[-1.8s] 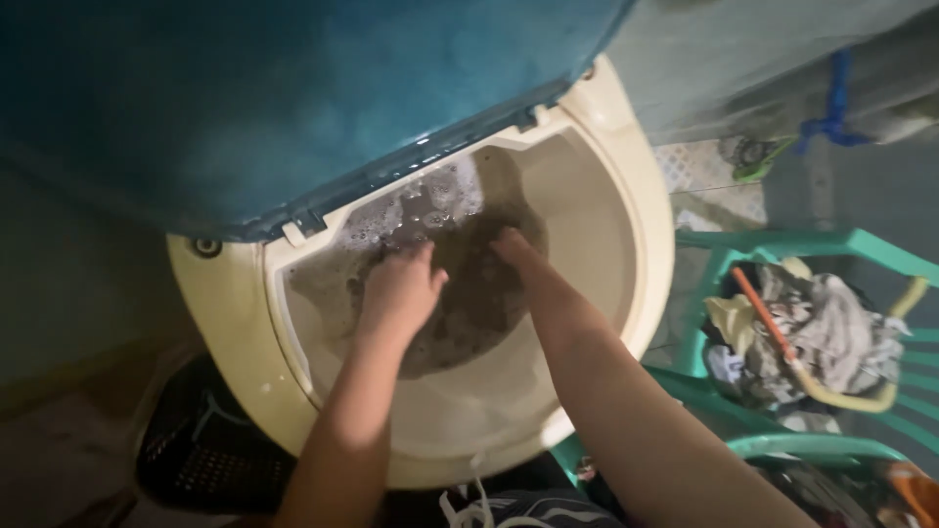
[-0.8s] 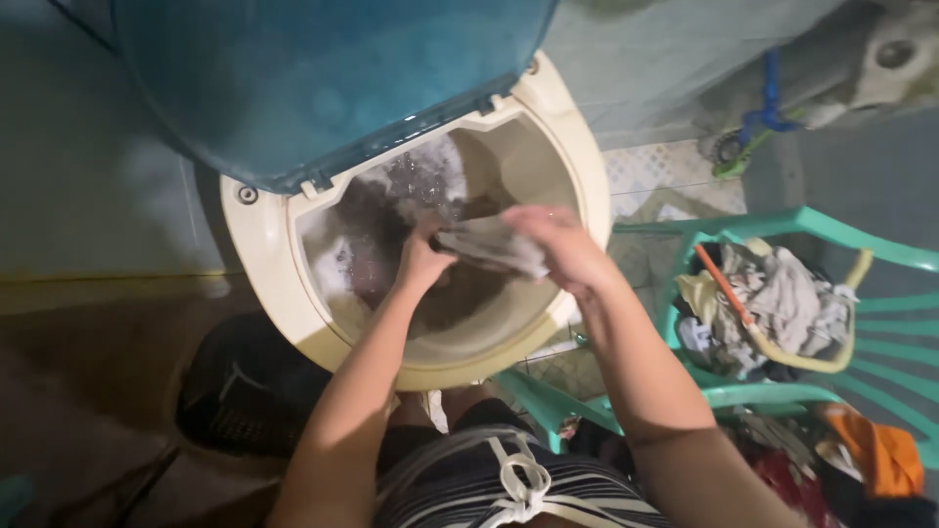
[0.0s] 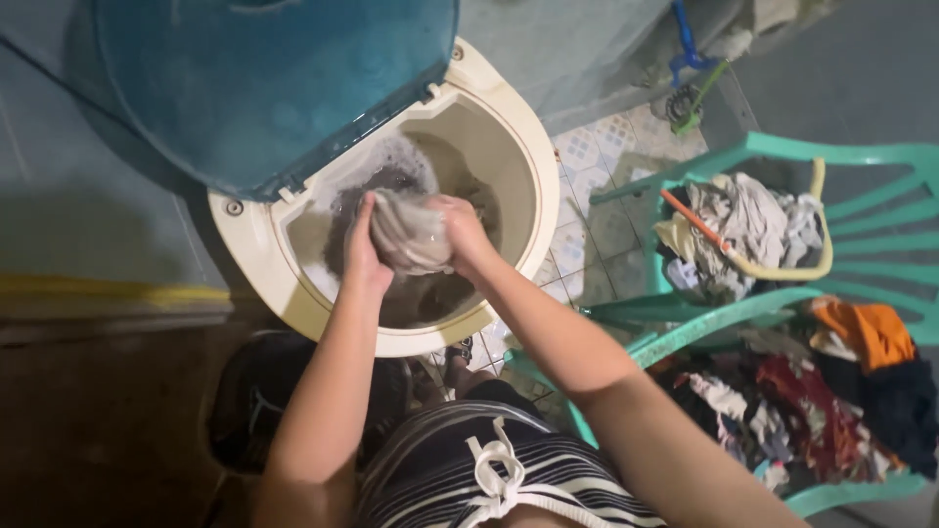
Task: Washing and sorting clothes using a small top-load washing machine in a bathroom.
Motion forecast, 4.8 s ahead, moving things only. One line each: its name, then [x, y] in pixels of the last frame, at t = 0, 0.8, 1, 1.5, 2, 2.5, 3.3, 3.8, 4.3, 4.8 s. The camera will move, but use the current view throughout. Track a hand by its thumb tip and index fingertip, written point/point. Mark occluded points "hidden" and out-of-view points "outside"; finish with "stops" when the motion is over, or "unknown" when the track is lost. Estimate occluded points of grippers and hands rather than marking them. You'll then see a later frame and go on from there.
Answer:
light grey-beige garment: [411, 232] [594, 262] [734, 351] [847, 468] [830, 466] stops
dark maroon and white patterned garment: hidden hidden hidden hidden hidden hidden hidden hidden [415, 310] [383, 261]
left hand: [369, 197]/[386, 195] [614, 245]/[585, 219] [793, 369]/[776, 332] [819, 456]/[816, 422] [754, 390]/[747, 369] [482, 287]/[481, 279] [360, 278]/[357, 271] [344, 261]/[330, 245] [350, 270]/[319, 240] [392, 293]/[358, 236]
right hand: [425, 204]/[415, 205] [631, 277]/[611, 270] [735, 381]/[728, 363] [890, 505]/[931, 504] [796, 448]/[831, 412] [539, 366]/[533, 323] [403, 324]/[404, 306] [397, 238]/[404, 214] [410, 287]/[400, 278] [351, 238]/[379, 256]

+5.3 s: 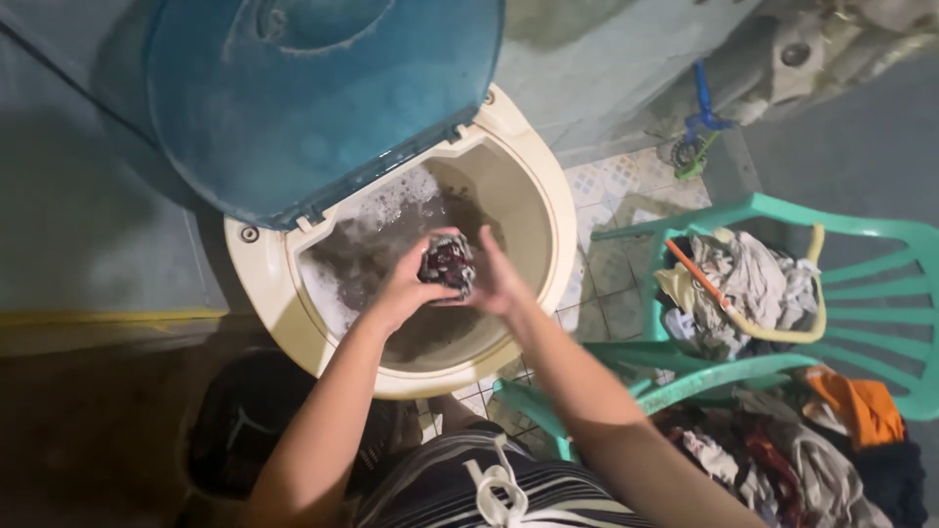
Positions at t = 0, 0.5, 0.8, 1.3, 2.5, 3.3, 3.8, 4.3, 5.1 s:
dark maroon and white patterned garment: [446, 265] [399, 274] [453, 273] [749, 459] outside stops
dusty pink garment: hidden hidden hidden hidden hidden hidden hidden [385, 339] [357, 345]
left hand: [453, 294]/[453, 236] [394, 257]/[411, 254] [468, 258]/[458, 248] outside/[845, 490] [690, 432]/[693, 413] [349, 339]/[345, 325] [339, 324]/[335, 307] [333, 339]/[313, 310] [356, 382]/[327, 322]
right hand: [484, 224]/[454, 239] [413, 281]/[417, 276] [496, 268]/[499, 274] outside [717, 474]/[726, 446] [412, 385]/[413, 361] [365, 357]/[370, 334] [391, 317]/[385, 313] [361, 303]/[353, 303]

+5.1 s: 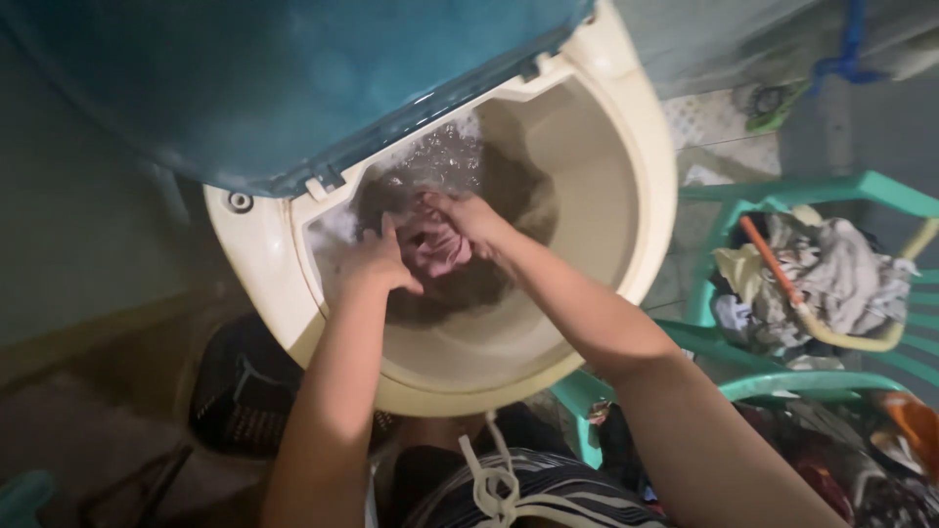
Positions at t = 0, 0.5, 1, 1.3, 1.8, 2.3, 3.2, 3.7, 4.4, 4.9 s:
dusty pink garment: [437, 246] [487, 223] [441, 242] [421, 260] [556, 290] outside outside outside stops
left hand: [420, 289]/[390, 219] [464, 271]/[462, 220] [401, 265]/[435, 242] [437, 254]/[457, 268] [602, 345]/[605, 336] outside outside [692, 469]/[697, 448] [406, 316]/[405, 301] [400, 327]/[381, 283]
right hand: [431, 201]/[419, 201] [621, 256]/[588, 231] [532, 291]/[520, 285] [458, 394]/[472, 382] [684, 393]/[659, 381] outside outside [742, 516]/[761, 497] [462, 312]/[467, 296] [474, 257]/[489, 252]

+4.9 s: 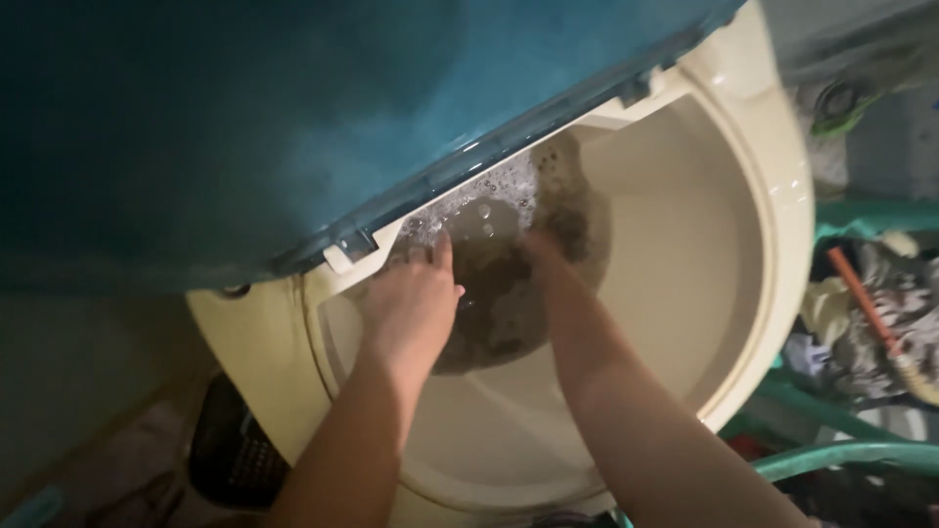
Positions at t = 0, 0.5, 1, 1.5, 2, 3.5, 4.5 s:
left hand: [461, 293]/[439, 240] [451, 293]/[435, 230] [442, 293]/[428, 230] [439, 286]/[423, 231] [421, 266]/[424, 256] [552, 404]/[549, 350] [563, 467]/[555, 373]
right hand: [516, 228]/[531, 223] [447, 312]/[462, 294] [385, 309]/[389, 286] [414, 295]/[411, 277] [444, 274]/[456, 274] [640, 457]/[664, 433] [653, 509]/[705, 395]

